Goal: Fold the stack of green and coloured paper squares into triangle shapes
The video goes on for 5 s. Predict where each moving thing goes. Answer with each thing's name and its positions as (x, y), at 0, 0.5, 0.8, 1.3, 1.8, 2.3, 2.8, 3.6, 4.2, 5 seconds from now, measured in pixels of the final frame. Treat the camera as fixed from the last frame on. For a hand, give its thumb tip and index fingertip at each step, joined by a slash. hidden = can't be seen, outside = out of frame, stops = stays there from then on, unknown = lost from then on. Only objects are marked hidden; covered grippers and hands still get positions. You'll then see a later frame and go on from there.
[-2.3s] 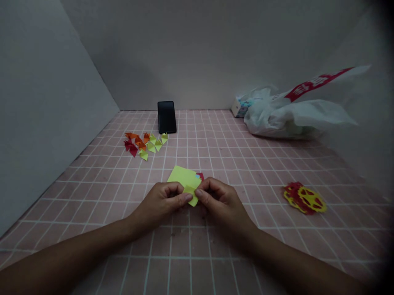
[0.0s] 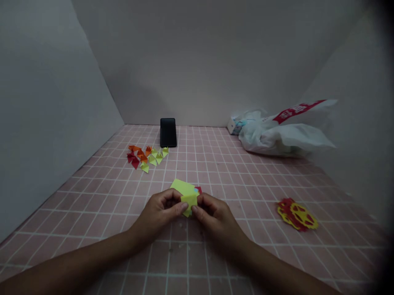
small folded yellow-green paper: (189, 203) (189, 204) (190, 206) (188, 206) (187, 206) (188, 206) (189, 204) (189, 207) (192, 211) (192, 214)
left hand: (188, 204)/(184, 207) (187, 203)/(183, 206) (189, 204)/(183, 208) (191, 208)/(186, 215) (189, 207)/(181, 213) (189, 208)/(181, 214) (189, 206)/(188, 210) (189, 209)/(185, 214) (189, 208)/(188, 215) (190, 209)/(189, 216)

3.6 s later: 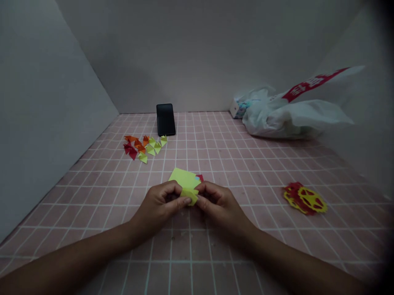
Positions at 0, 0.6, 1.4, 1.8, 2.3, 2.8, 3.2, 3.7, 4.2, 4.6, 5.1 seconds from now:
small folded yellow-green paper: (190, 196) (193, 201) (192, 203) (191, 205) (188, 202) (186, 198) (188, 200) (189, 201) (189, 203) (187, 200) (187, 198)
left hand: (189, 198)/(186, 204) (189, 197)/(189, 204) (191, 199)/(190, 205) (191, 203)/(186, 208) (187, 196)/(181, 203) (185, 193)/(179, 198) (188, 195)/(181, 202) (189, 199)/(183, 207) (189, 197)/(183, 206) (187, 193)/(180, 202) (187, 193)/(181, 201)
right hand: (191, 197)/(196, 203) (192, 195)/(198, 207) (191, 199)/(197, 209) (191, 203)/(195, 211) (190, 200)/(192, 210) (189, 202)/(191, 205) (190, 204)/(193, 208) (186, 205)/(193, 213) (190, 198)/(194, 214) (191, 196)/(198, 197) (191, 196)/(197, 197)

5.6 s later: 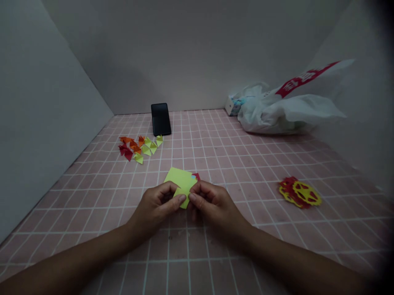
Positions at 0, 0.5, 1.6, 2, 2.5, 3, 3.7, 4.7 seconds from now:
left hand: (184, 196)/(180, 203) (184, 193)/(178, 202) (184, 191)/(183, 199) (182, 192)/(179, 201) (184, 198)/(180, 207) (187, 203)/(182, 210) (187, 198)/(178, 211) (182, 190)/(177, 199)
right hand: (188, 195)/(193, 205) (187, 194)/(189, 202) (187, 194)/(192, 202) (190, 190)/(192, 198) (186, 197)/(192, 205) (186, 196)/(192, 203) (189, 193)/(197, 201) (192, 186)/(194, 197)

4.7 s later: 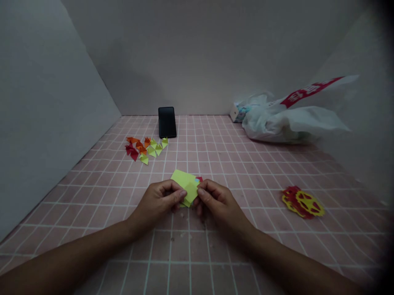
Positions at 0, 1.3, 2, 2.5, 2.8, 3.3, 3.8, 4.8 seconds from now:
left hand: (187, 192)/(181, 201) (187, 194)/(181, 204) (190, 197)/(185, 201) (188, 195)/(184, 199) (188, 194)/(184, 197) (189, 196)/(185, 197) (189, 195)/(188, 201) (190, 200)/(188, 197)
right hand: (197, 189)/(198, 200) (192, 197)/(196, 206) (194, 198)/(197, 200) (195, 196)/(197, 196) (197, 195)/(195, 196) (196, 195)/(194, 200) (196, 198)/(194, 205) (195, 199)/(195, 204)

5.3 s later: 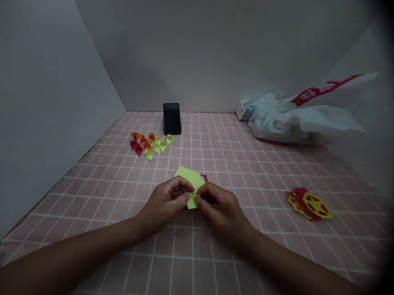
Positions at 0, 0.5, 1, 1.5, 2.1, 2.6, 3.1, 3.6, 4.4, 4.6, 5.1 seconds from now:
small folded yellow-green paper: (192, 200) (193, 201) (194, 199) (193, 199) (193, 194) (192, 194) (192, 191) (195, 193) (194, 196) stops
left hand: (193, 195)/(193, 192) (193, 197)/(191, 196) (194, 196)/(191, 192) (194, 194)/(190, 195) (188, 194)/(194, 195) (189, 196)/(195, 186) (189, 196)/(196, 186) (189, 197)/(192, 193) stops
right hand: (198, 199)/(198, 203) (199, 200)/(200, 202) (199, 196)/(200, 197) (199, 197)/(199, 197) (197, 198)/(196, 192) (195, 202)/(197, 192) (200, 197)/(195, 199) (204, 199)/(199, 202) (207, 200)/(199, 204) (206, 200)/(198, 205) (207, 200)/(201, 192)

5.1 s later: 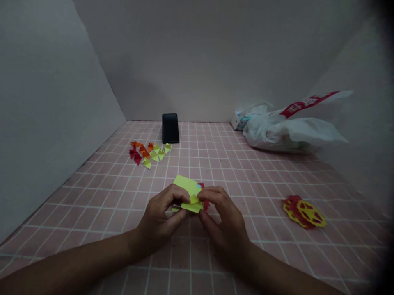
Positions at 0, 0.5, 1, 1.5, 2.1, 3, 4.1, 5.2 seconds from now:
left hand: (185, 208)/(189, 205) (184, 206)/(191, 205) (186, 204)/(189, 204) (190, 203)/(189, 202) (188, 202)/(189, 202) (188, 202)/(188, 203) (191, 201)/(190, 207) (191, 208)/(192, 203)
right hand: (203, 209)/(197, 200) (200, 207)/(196, 204) (197, 206)/(197, 208) (198, 205)/(199, 207) (198, 203)/(200, 207) (196, 204)/(200, 210) (193, 202)/(200, 208) (193, 204)/(199, 208)

